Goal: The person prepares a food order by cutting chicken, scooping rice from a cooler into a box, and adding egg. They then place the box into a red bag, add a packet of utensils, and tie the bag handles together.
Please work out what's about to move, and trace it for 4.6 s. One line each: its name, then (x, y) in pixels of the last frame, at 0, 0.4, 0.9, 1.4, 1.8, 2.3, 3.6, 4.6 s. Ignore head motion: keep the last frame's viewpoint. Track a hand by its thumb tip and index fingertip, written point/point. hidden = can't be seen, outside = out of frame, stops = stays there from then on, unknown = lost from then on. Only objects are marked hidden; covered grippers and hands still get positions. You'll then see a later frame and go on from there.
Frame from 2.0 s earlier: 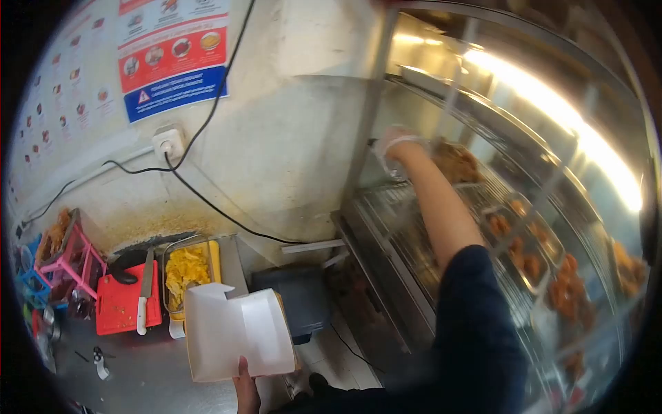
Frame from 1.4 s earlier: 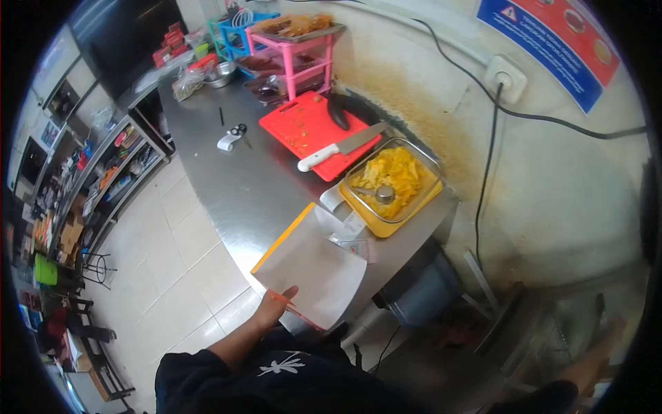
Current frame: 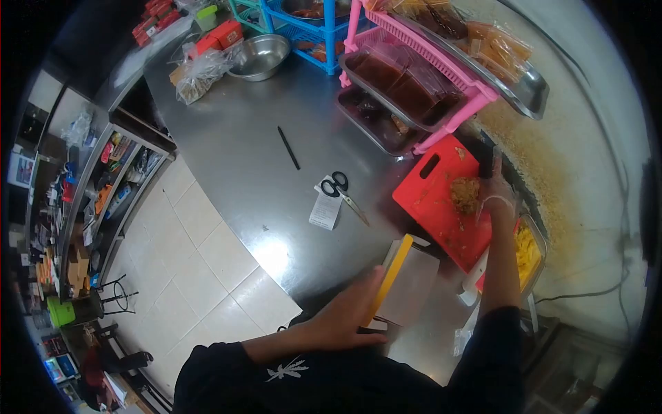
orange and yellow takeaway box: (403, 284) (403, 283) (396, 277) (391, 269) (395, 266) (394, 262) (392, 253) (386, 282)
small fried chicken piece: (465, 195) (473, 185) (473, 185) (473, 185) (473, 185) (473, 185) (462, 183) (385, 278)
black stone pestle: (484, 157) (512, 163) (465, 192) (499, 173) (475, 174) (485, 177) (498, 198) (498, 198)
left hand: (384, 333)/(380, 269) (379, 283)/(399, 241) (371, 286)/(383, 242) (368, 281)/(369, 232) (373, 279)/(376, 229) (372, 276)/(375, 226) (364, 261)/(370, 216) (334, 245)/(323, 219)
right hand: (484, 177)/(498, 153) (507, 176)/(518, 153) (467, 198)/(484, 177) (488, 183)/(502, 167) (470, 186)/(485, 170) (481, 184)/(493, 168) (463, 201)/(453, 177) (401, 282)/(411, 267)

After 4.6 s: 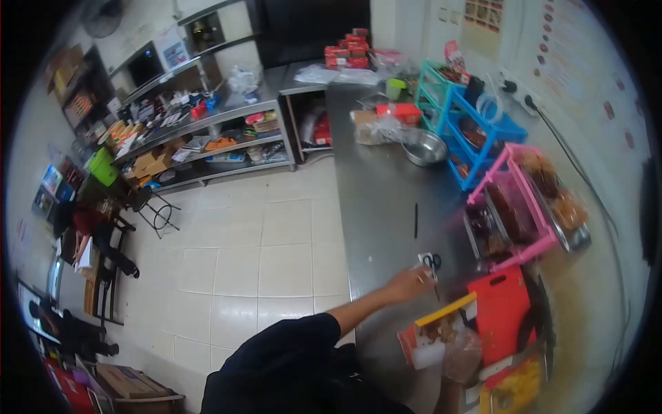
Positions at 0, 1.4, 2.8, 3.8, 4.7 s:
orange and yellow takeaway box: (439, 333) (430, 203) (434, 168) stops
small fried chicken piece: (440, 330) (431, 199) (452, 187) (452, 187) hidden
white paper receipt: (425, 264) (412, 177) (414, 196) (414, 196) hidden
left hand: (430, 284)/(429, 267) (412, 189)/(419, 176) (455, 284)/(455, 284) (451, 400)/(461, 399) outside
right hand: (449, 337)/(460, 330) (441, 222)/(441, 225) (458, 409)/(468, 412) outside unknown

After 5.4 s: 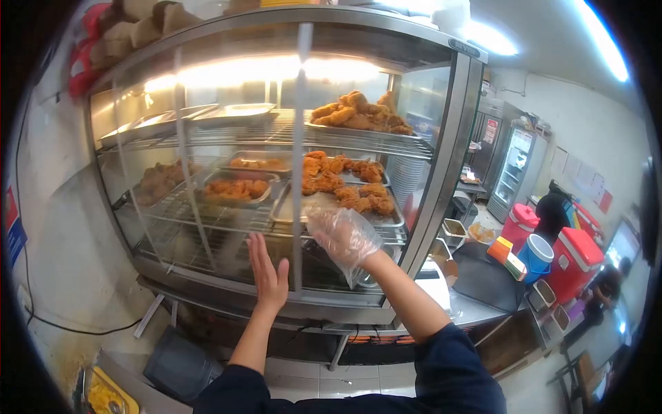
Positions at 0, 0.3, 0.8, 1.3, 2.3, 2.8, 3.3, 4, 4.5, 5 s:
sliding glass door: (243, 166) (204, 157) (170, 155) (170, 155) (170, 155) (170, 155) hidden hidden hidden hidden
second sliding glass door: (367, 166) (367, 166) (428, 138) (385, 147) (372, 160) hidden hidden hidden hidden hidden
breaded chicken cutlet: hidden hidden hidden hidden (339, 81) (405, 137) outside hidden hidden hidden
left hand: (286, 259)/(260, 235) (259, 229)/(225, 220) (315, 247)/(315, 222) (296, 247)/(286, 222) (287, 233)/(263, 214) (346, 263)/(324, 232) outside unknown
right hand: (320, 231)/(316, 211) (375, 237)/(368, 212) (430, 148)/(433, 141) (345, 108)/(350, 104) (354, 98)/(353, 89) (401, 158)/(413, 138) outside/(111, 413) unknown

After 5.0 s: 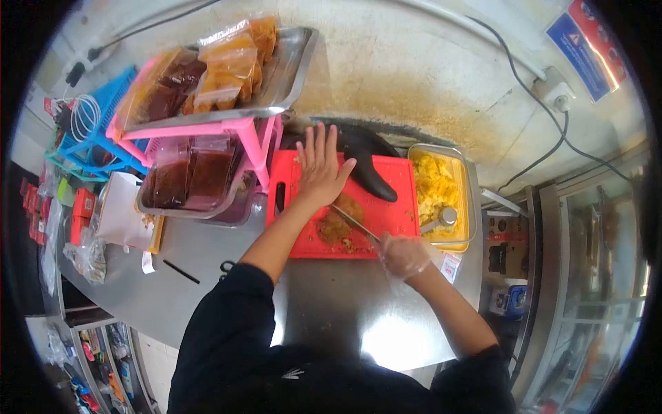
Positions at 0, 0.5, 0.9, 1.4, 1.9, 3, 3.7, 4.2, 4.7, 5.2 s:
white-handled kitchen knife: (360, 228) (362, 226) (366, 223) (371, 219) (418, 212) hidden hidden hidden hidden hidden
left hand: (353, 160)/(330, 125) (353, 151)/(327, 117) (360, 158)/(338, 125) (353, 143)/(328, 115) (420, 301)/(414, 240) (423, 370)/(427, 360) (424, 372)/(428, 361) outside outside unknown
right hand: (378, 244)/(389, 246) (381, 248)/(395, 253) (383, 243)/(394, 239) (394, 239)/(403, 235) (423, 235)/(431, 218) (471, 370)/(470, 371) (465, 373)/(464, 373) outside outside unknown

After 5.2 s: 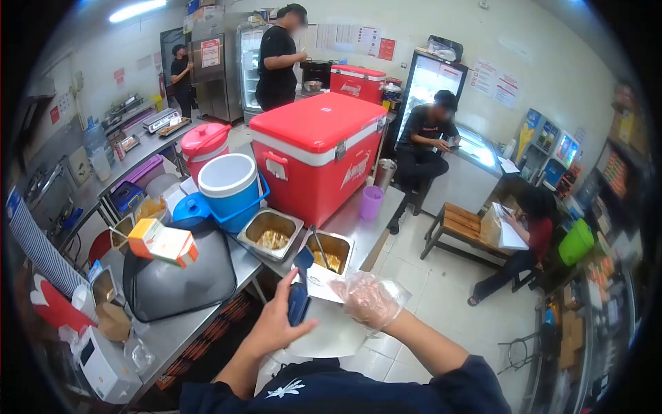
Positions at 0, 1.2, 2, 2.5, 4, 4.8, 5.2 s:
blue and white takeaway box: (323, 305) (218, 69) (244, 121) outside hidden hidden hidden
red cooler lid: (319, 120) (299, 84) (314, 128) hidden hidden hidden hidden
wrapped white rice portion: hidden hidden (405, 117) outside hidden hidden hidden
left hand: (316, 322)/(294, 271) (261, 66)/(256, 64) (272, 123)/(273, 116) outside unknown
right hand: (341, 297)/(338, 289) (317, 136)/(318, 135) (405, 129)/(386, 110) outside unknown

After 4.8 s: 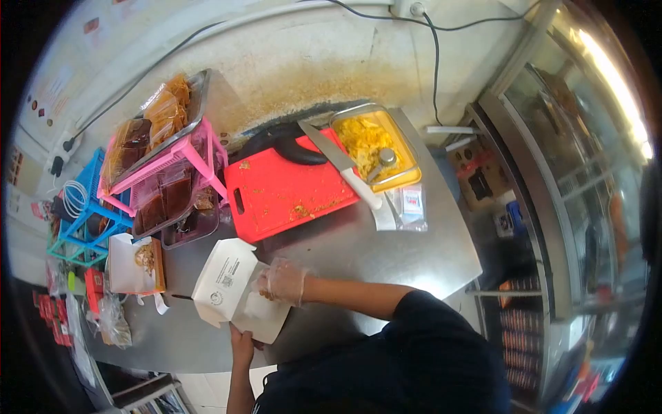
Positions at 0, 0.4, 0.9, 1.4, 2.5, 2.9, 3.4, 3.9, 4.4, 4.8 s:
blue and white takeaway box: (242, 292) (246, 286) (245, 280) (245, 280) (245, 280) (245, 280) (245, 280) (245, 280) (248, 279) (244, 286)
small metal scoop: (386, 158) (387, 156) (389, 153) (379, 156) (374, 170) (377, 157) (378, 171) (384, 163) (262, 298) (241, 326)
portion of scrambled egg: hidden hidden hidden hidden hidden hidden hidden (379, 164) (264, 290) (249, 332)
left hand: (252, 333)/(239, 314) (248, 319)/(239, 312) (385, 201)/(396, 203) (367, 178)/(368, 181) (361, 173)/(370, 173) (366, 178)/(374, 177) (369, 173)/(377, 176) (357, 238)/(354, 242) (243, 326)/(249, 325) (238, 337)/(244, 334)
right hand: (269, 290)/(270, 283) (374, 170)/(374, 168) (394, 148)/(395, 148) (391, 163)/(395, 165) (393, 179)/(395, 178) (391, 156)/(391, 158) (396, 178)/(393, 176) (408, 147)/(403, 148) (297, 297)/(293, 283) (275, 330)/(263, 321)

